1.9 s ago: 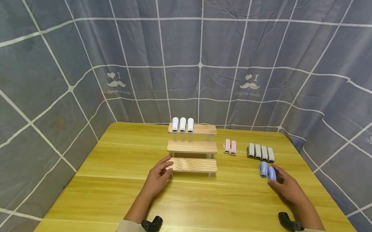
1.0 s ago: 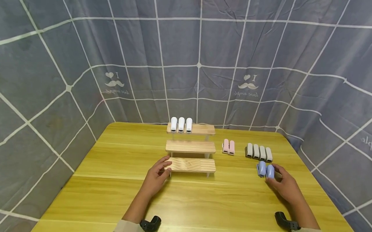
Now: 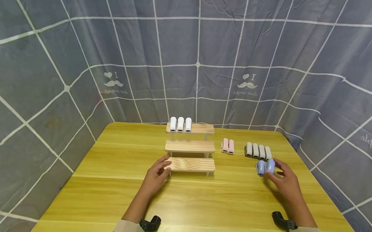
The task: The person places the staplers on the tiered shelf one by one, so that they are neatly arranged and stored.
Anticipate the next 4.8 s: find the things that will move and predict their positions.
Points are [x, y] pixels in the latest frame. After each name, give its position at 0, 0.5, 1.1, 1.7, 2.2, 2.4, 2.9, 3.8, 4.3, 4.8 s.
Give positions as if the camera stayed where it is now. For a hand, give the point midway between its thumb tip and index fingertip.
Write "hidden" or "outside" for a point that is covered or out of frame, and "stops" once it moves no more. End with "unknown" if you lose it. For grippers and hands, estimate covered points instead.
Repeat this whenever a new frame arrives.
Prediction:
small blue stapler: [270, 166] [265, 165] [254, 163] [238, 154] [227, 147] [223, 143] [214, 136] [199, 127] [196, 125] [196, 125]
right hand: [268, 166] [262, 166] [252, 163] [236, 155] [224, 147] [219, 143] [211, 136] [196, 128] [193, 125] [193, 125]

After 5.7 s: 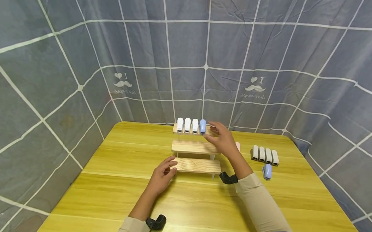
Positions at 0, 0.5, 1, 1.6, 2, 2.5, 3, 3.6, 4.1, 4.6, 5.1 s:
small blue stapler: [267, 171] [267, 171] [267, 171] [267, 171] [268, 171] [268, 171] [268, 171] [267, 170] [266, 169] [258, 166] [250, 158]
right hand: [205, 130] [226, 144] [247, 156] [265, 164] [265, 169] [265, 170] [266, 171] [266, 171] [264, 169] [257, 166] [249, 158]

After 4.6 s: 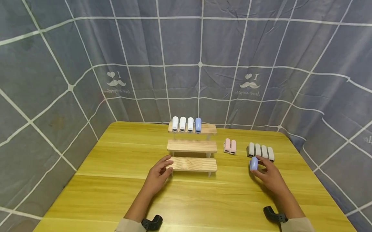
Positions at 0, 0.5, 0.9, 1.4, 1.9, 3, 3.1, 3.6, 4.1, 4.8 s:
small blue stapler: [254, 164] [246, 156] [238, 147] [229, 137] [219, 130] [207, 125] stops
right hand: [253, 163] [244, 156] [236, 147] [227, 136] [217, 130] [204, 124] [204, 124] [204, 124] [211, 126] [227, 139]

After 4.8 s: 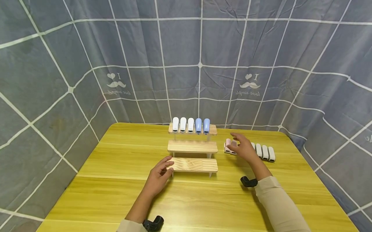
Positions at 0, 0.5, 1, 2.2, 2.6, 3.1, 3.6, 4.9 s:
small pink stapler: [234, 146] [234, 146] [233, 146] [234, 146] [235, 147] [234, 146] [231, 144] [207, 144]
right hand: [227, 139] [231, 143] [230, 146] [231, 146] [232, 147] [232, 146] [228, 143] [204, 144]

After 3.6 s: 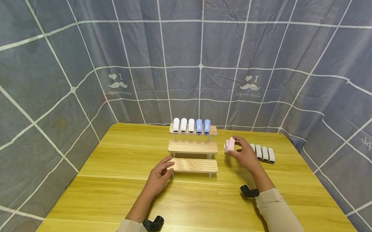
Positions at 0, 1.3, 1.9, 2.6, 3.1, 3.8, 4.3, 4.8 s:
small pink stapler: [231, 144] [208, 144] [196, 148] [183, 145] [177, 144] stops
right hand: [229, 144] [204, 144] [192, 147] [179, 144] [174, 144] [171, 144] [172, 143] [179, 141]

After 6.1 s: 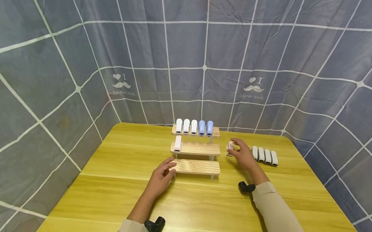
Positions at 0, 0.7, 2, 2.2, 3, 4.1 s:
small pink stapler: [230, 148] [230, 148] [230, 148] [230, 147] [232, 145] [222, 145]
right hand: [228, 145] [228, 147] [228, 147] [229, 147] [230, 144] [219, 144]

